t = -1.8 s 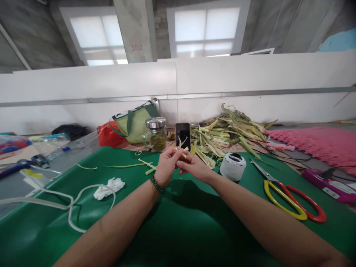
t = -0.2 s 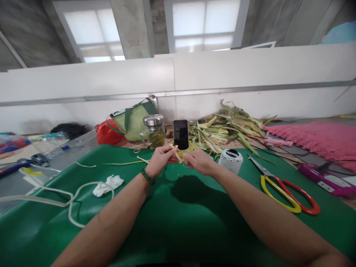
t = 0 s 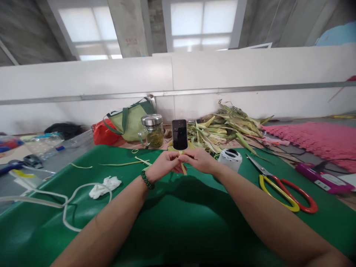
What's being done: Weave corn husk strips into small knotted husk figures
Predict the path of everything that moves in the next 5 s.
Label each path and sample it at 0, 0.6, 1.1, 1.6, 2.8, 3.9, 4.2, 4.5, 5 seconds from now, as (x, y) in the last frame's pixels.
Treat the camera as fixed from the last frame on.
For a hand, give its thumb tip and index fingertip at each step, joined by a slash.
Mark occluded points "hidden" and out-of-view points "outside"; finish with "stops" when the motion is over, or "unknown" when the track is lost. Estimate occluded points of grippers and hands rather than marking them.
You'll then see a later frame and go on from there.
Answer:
left hand: (188, 157)/(185, 164) (182, 151)/(185, 158) (186, 151)/(184, 155) (180, 162)/(184, 162) (185, 165)/(187, 171) (186, 156)/(182, 162) (188, 160)/(183, 159) (187, 165)/(183, 166) (184, 153)/(181, 151)
right hand: (180, 155)/(190, 163) (185, 147)/(192, 159) (184, 147)/(191, 160) (180, 152)/(186, 155) (183, 159)/(191, 167) (181, 155)/(189, 165) (180, 162)/(187, 168) (187, 162)/(195, 167) (185, 152)/(186, 154)

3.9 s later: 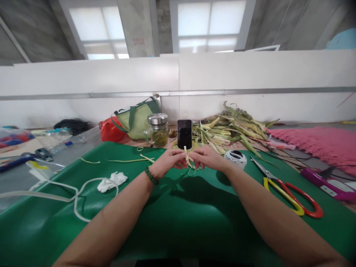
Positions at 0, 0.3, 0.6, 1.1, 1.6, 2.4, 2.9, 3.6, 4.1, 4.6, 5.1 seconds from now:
left hand: (191, 155)/(187, 161) (193, 159)/(188, 158) (192, 163)/(188, 165) (189, 152)/(187, 150) (189, 155)/(186, 164) (196, 161)/(197, 161) (189, 157)/(192, 163) (189, 155)/(185, 160) (194, 149)/(191, 160) (191, 153)/(182, 164) (192, 152)/(182, 163)
right hand: (187, 154)/(193, 164) (185, 161)/(192, 166) (192, 161)/(200, 166) (190, 151)/(191, 153) (187, 155)/(191, 155) (191, 149)/(195, 153) (190, 150)/(192, 153) (189, 148)/(192, 153) (190, 145)/(195, 155) (189, 157)/(198, 163) (190, 155)/(198, 163)

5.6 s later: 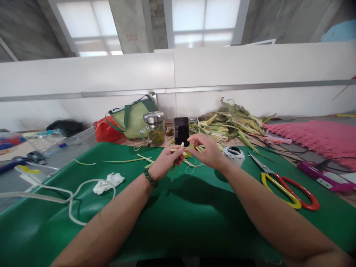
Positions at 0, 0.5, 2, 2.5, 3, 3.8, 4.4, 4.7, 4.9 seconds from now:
left hand: (188, 147)/(184, 156) (189, 155)/(187, 155) (189, 148)/(190, 151) (186, 145)/(184, 150) (189, 148)/(188, 156) (184, 146)/(186, 147) (189, 150)/(187, 156) (187, 148)/(182, 152) (188, 149)/(184, 155)
right hand: (187, 149)/(188, 147) (188, 149)/(189, 155) (189, 140)/(191, 145) (185, 153)/(186, 154) (188, 147)/(189, 150) (188, 147)/(190, 144) (188, 151)/(192, 149) (186, 154)/(186, 156) (183, 155)/(184, 157)

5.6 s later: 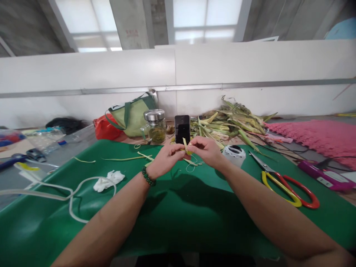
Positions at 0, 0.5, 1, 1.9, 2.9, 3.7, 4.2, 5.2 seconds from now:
small knotted corn husk figure: (186, 148) (185, 150) (183, 148) (186, 151) (191, 149) (194, 145) (195, 145) (187, 151)
left hand: (189, 153)/(191, 157) (190, 150)/(190, 156) (188, 148)/(185, 156) (187, 144)/(191, 153) (193, 153)/(195, 157) (193, 173)/(197, 160) (197, 166)/(193, 171) (195, 151)/(192, 154)
right hand: (186, 148)/(189, 151) (188, 145)/(188, 150) (185, 146)/(187, 145) (187, 143)/(196, 151) (195, 138)/(203, 146) (200, 132)/(209, 140) (200, 134)/(207, 142) (190, 145)/(193, 152)

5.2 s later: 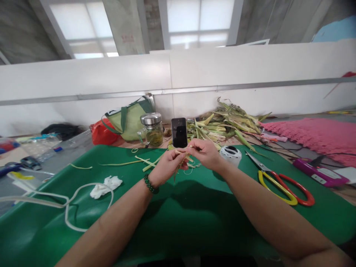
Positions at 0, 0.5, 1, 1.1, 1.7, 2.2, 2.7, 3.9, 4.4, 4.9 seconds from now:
small knotted corn husk figure: (184, 154) (183, 154) (181, 149) (181, 150) (178, 148) (180, 148) (183, 152) (188, 169) (187, 162) (189, 162)
left hand: (192, 153)/(189, 157) (188, 150)/(188, 157) (185, 149)/(180, 157) (184, 150)/(178, 159) (180, 147)/(176, 158) (182, 147)/(176, 161) (187, 153)/(182, 162) (188, 173)/(187, 178) (194, 159)/(191, 167) (195, 160)/(191, 171)
right hand: (186, 148)/(190, 154) (186, 146)/(188, 152) (182, 153)/(189, 162) (183, 154)/(190, 161) (182, 152)/(190, 161) (182, 154)/(191, 163) (181, 151)/(191, 157) (179, 164)/(185, 169) (184, 154)/(194, 160) (185, 151)/(198, 163)

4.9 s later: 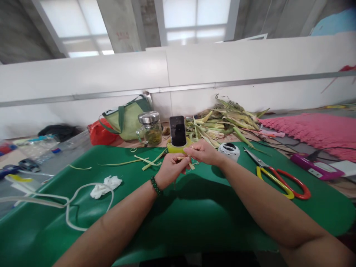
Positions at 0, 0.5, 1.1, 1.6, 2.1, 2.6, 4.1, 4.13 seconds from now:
small knotted corn husk figure: (187, 160) (188, 157) (186, 158) (173, 162) (173, 171) (178, 174) (178, 170) (178, 170)
wide pale corn husk leaf: hidden hidden hidden (200, 150) (200, 150) (196, 140) (195, 133) (194, 133)
left hand: (194, 158)/(190, 169) (192, 156)/(190, 162) (185, 149)/(190, 160) (183, 155)/(179, 157) (174, 167)/(173, 169) (182, 160)/(180, 165) (184, 152)/(184, 154) (184, 153)/(184, 154)
right hand: (183, 150)/(197, 161) (182, 148)/(192, 160) (183, 147)/(195, 158) (201, 130)/(200, 143) (203, 138)/(202, 142) (207, 150)/(204, 148) (200, 144)/(201, 141) (198, 144)/(201, 141)

